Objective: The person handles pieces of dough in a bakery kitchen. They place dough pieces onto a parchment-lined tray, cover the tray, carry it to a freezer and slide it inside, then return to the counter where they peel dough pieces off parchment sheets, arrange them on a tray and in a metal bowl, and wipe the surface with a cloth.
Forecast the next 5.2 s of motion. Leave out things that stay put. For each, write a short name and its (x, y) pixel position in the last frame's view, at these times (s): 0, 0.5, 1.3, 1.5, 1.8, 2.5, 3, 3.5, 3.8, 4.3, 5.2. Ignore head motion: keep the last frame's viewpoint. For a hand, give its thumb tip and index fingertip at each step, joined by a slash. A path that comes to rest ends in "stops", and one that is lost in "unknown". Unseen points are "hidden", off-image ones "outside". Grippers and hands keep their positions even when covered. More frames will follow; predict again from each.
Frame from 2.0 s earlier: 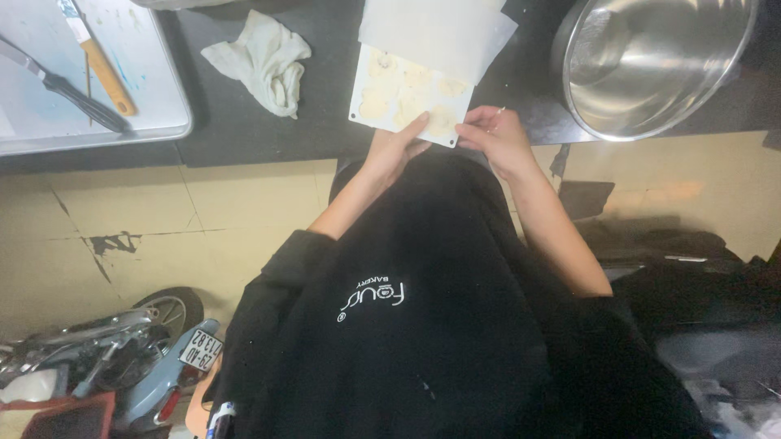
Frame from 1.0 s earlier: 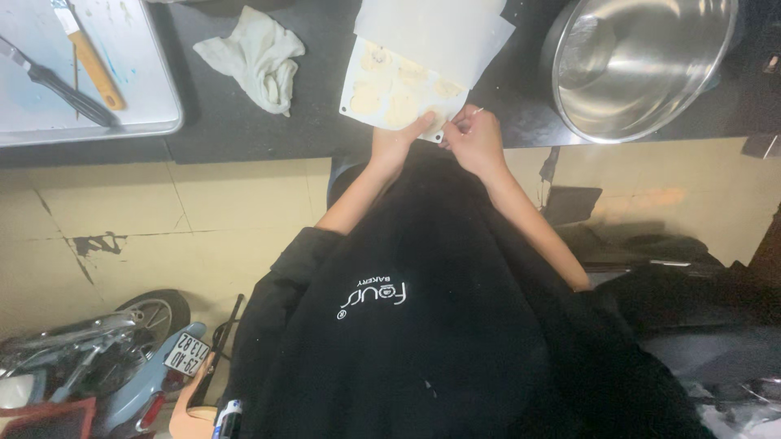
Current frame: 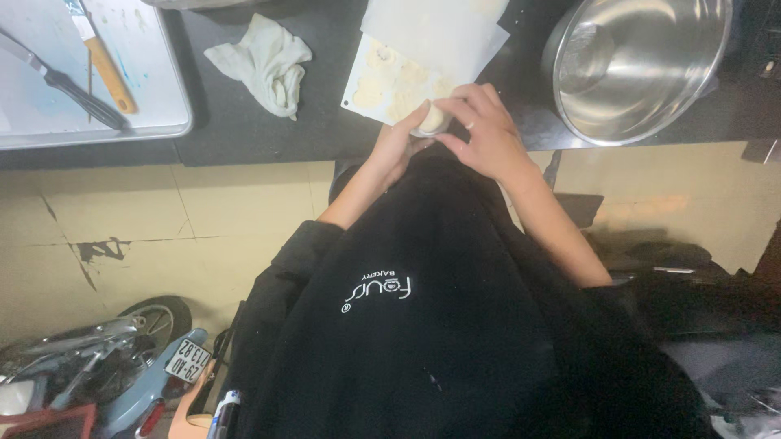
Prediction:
white silicone heart mold: (409, 67) (402, 54) (405, 54) (407, 53) (424, 65) (425, 65) (428, 72) (424, 68) (423, 68) (417, 57) (413, 49)
cream heart-shaped dough piece: (431, 118) (422, 92) (647, 48) (602, 63) stops
cream heart-shaped dough piece: (400, 105) (392, 90) (393, 94) (395, 94) (414, 100) (418, 105) (424, 113) (418, 113) (413, 111) (412, 98) (406, 64)
cream heart-shaped dough piece: (367, 93) (359, 74) (359, 73) (360, 73) (387, 95) (384, 101) (393, 114) (387, 106) (384, 105) (383, 95) (379, 95)
cream heart-shaped dough piece: (383, 57) (378, 40) (377, 37) (378, 37) (398, 58) (395, 60) (403, 71) (392, 69) (391, 67) (389, 61) (388, 61)
left hand: (422, 107)/(427, 98) (416, 111)/(423, 95) (384, 84)/(392, 82) (392, 88)/(393, 79) (421, 108)/(410, 86) (417, 108)/(404, 87) (422, 118)/(414, 100) (402, 99)/(419, 90) (400, 100)/(407, 89) (411, 120)/(413, 94) (413, 116)/(395, 92)
right hand: (442, 136)/(444, 101) (423, 106)/(421, 84) (632, 43)/(667, 33) (587, 67)/(614, 53) (444, 109)/(439, 98) (432, 119)/(430, 106) (432, 117)/(437, 110) (434, 109)/(440, 95) (447, 123)/(479, 72) (412, 116)/(409, 83) (393, 68)/(414, 55)

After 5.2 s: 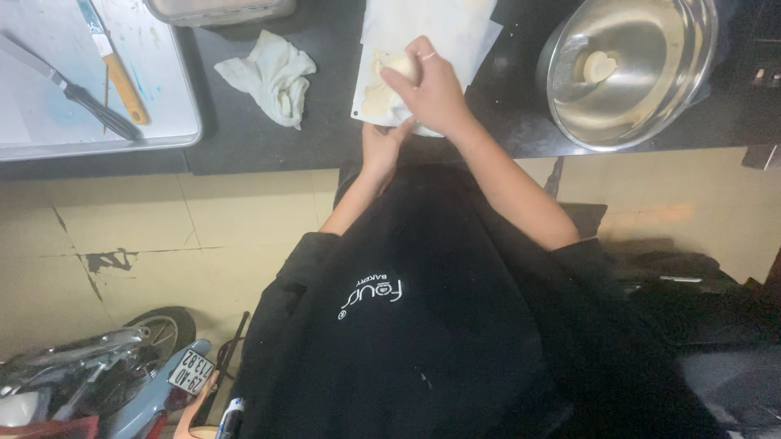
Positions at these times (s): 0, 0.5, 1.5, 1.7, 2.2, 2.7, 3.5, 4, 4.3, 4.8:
white silicone heart mold: (409, 55) (418, 67) (433, 74) (434, 73) (441, 31) (444, 44) (422, 71) (424, 46) (438, 32) (121, 162)
stainless steel bowl: (630, 69) (630, 69) (630, 69) (630, 69) (630, 69) (630, 69) (630, 69) (623, 68) (628, 58) (382, 61)
small parchment sheet: (437, 27) (428, 35) (441, 43) (442, 43) (447, 26) (449, 34) (429, 43) (426, 38) (445, 15) (68, 122)
cream heart-shaped dough piece: (400, 67) (563, 84) stops
cream heart-shaped dough piece: (377, 100) (381, 103) (405, 121) (405, 122) hidden hidden (397, 123) (403, 120) (425, 107) (146, 260)
cream heart-shaped dough piece: (385, 66) (384, 66) (402, 86) (403, 86) (410, 79) (415, 87) (393, 87) (404, 91) (324, 126) (119, 218)
left hand: (410, 119)/(392, 97) (371, 98)/(375, 98) (399, 115)/(392, 112) (400, 116)/(391, 112) (408, 110)/(396, 104) (418, 119)/(416, 109) (396, 120)/(393, 111) (398, 68)/(390, 65) (412, 52)/(412, 26) (77, 203)/(71, 162)
right hand: (389, 72)/(409, 59) (616, 78)/(646, 53) (417, 122)/(427, 110) (417, 121)/(430, 111) (423, 115)/(434, 103) (432, 109)/(438, 110) (414, 118)/(419, 103) (624, 129)/(654, 119) (620, 126)/(629, 92) (447, 93)/(438, 71)

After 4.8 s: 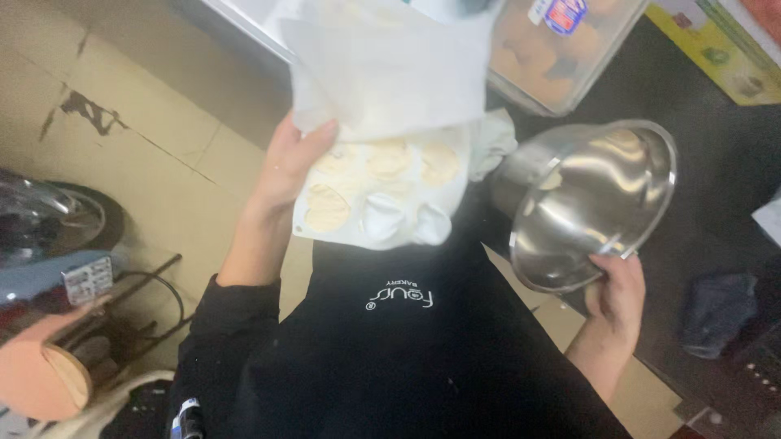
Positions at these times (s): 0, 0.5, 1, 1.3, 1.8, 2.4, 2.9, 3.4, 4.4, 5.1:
white silicone heart mold: (388, 128) outside outside outside outside outside outside outside outside outside
stainless steel bowl: (588, 205) outside outside stops
small parchment sheet: (388, 76) outside outside outside outside outside hidden hidden outside outside
cream heart-shaped dough piece: (326, 207) (226, 10) (272, 9) hidden hidden hidden hidden hidden hidden outside
cream heart-shaped dough piece: (338, 161) outside hidden hidden hidden hidden hidden hidden outside outside
left hand: (334, 130)/(343, 93) outside outside outside outside (312, 2)/outside (316, 1)/outside outside outside outside
right hand: (599, 252)/(598, 232) (432, 3)/outside (418, 7)/(440, 5) outside outside outside outside outside outside outside

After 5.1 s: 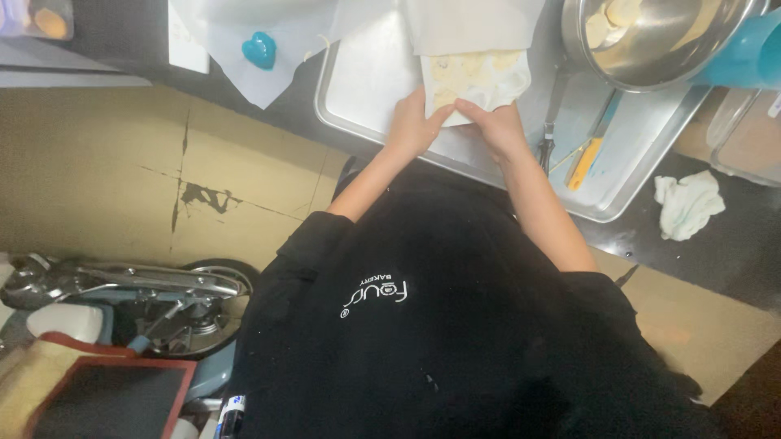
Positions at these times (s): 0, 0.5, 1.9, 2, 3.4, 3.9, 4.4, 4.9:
white silicone heart mold: (476, 67) (473, 57) (462, 54) (463, 53) outside stops
small parchment sheet: (476, 24) (467, 19) (458, 19) stops
cream heart-shaped dough piece: (444, 102) (444, 101) (419, 111) (422, 107) (452, 99) (478, 129) (478, 139) (481, 133)
left hand: (449, 107)/(441, 90) (445, 102)/(434, 92) (416, 89)/(427, 93) (430, 106)/(428, 97) (447, 104)/(453, 90) (470, 137)/(486, 107) (467, 145)/(491, 113) (472, 138)/(486, 120)
right hand: (461, 104)/(469, 82) (457, 105)/(461, 79) (448, 103)/(460, 88) (449, 105)/(459, 90) (498, 113)/(513, 103) (494, 120)/(484, 122) (491, 126)/(483, 130) (498, 128)/(494, 130)

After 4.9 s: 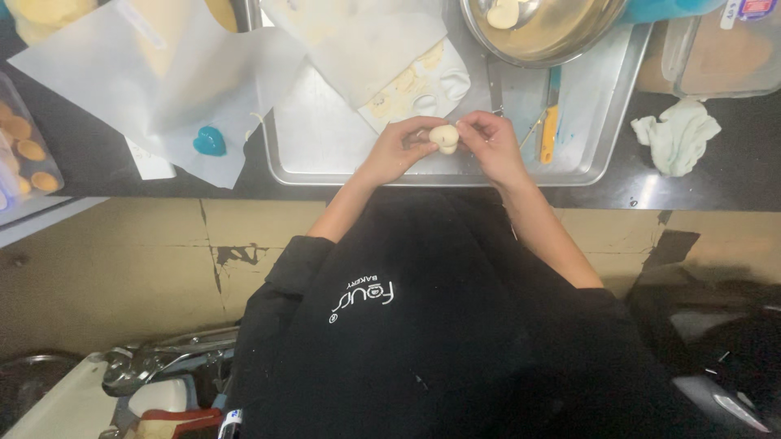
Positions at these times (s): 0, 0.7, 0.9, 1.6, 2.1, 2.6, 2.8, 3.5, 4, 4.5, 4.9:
white silicone heart mold: (388, 63) (388, 63) (388, 63) (388, 63) (388, 63) (388, 63) (362, 49) (365, 57) (354, 54) (366, 50) (366, 52)
small parchment sheet: (378, 54) (378, 54) (378, 54) (378, 54) (378, 54) (378, 54) (378, 54) outside hidden hidden hidden
cream heart-shaped dough piece: (444, 138) (462, 143) (494, 20) (499, 7) stops
left hand: (436, 147)/(444, 126) (460, 142)/(462, 127) (486, 54)/(475, 19) (439, 135)/(453, 109) (375, 113)/(373, 112) (364, 116)/(348, 106) (380, 106)/(328, 79) (374, 102)/(363, 95) (387, 91)/(387, 82) (386, 95)/(383, 92) (387, 98)/(386, 87)
right hand: (459, 128)/(456, 131) (526, 116)/(524, 109) (540, 12)/outside outside (547, 97)/(543, 87) outside (538, 53)/(543, 48) (382, 72)/(368, 29) (385, 34)/(390, 26) (404, 86)/(409, 81) (402, 87)/(412, 83)

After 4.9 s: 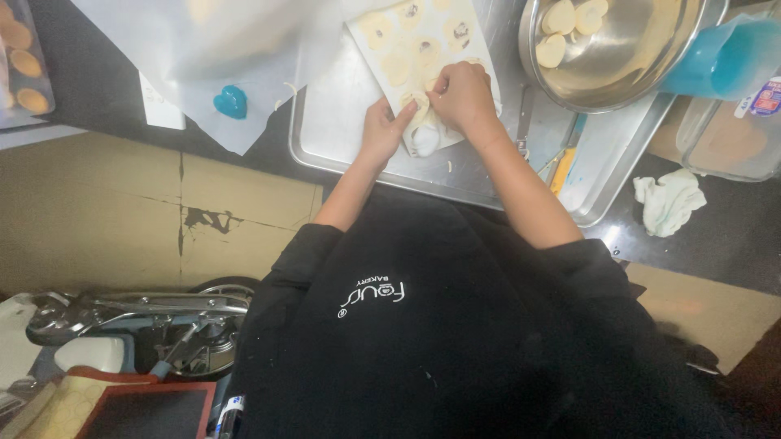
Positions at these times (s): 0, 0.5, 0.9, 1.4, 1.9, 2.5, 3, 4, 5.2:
white silicone heart mold: (422, 61) (411, 65) (407, 64) (407, 62) (404, 66) (406, 64) (410, 59) (417, 67) (417, 67)
cream heart-shaped dough piece: (414, 104) (407, 113) (404, 111) (405, 112) (403, 118) (408, 121) (432, 123) (471, 127) (597, 83)
left hand: (416, 104)/(417, 93) (408, 110)/(414, 99) (405, 107)/(407, 94) (405, 109)/(400, 100) (405, 115)/(406, 105) (409, 124)/(414, 110) (420, 107)/(428, 101) (467, 137)/(465, 109) (432, 129)/(418, 140)
right hand: (432, 97)/(443, 96) (423, 100)/(432, 100) (423, 103)/(432, 99) (420, 106)/(430, 99) (418, 103)/(426, 105) (423, 101)/(432, 103) (427, 136)/(435, 104) (478, 140)/(482, 117) (573, 94)/(614, 64)

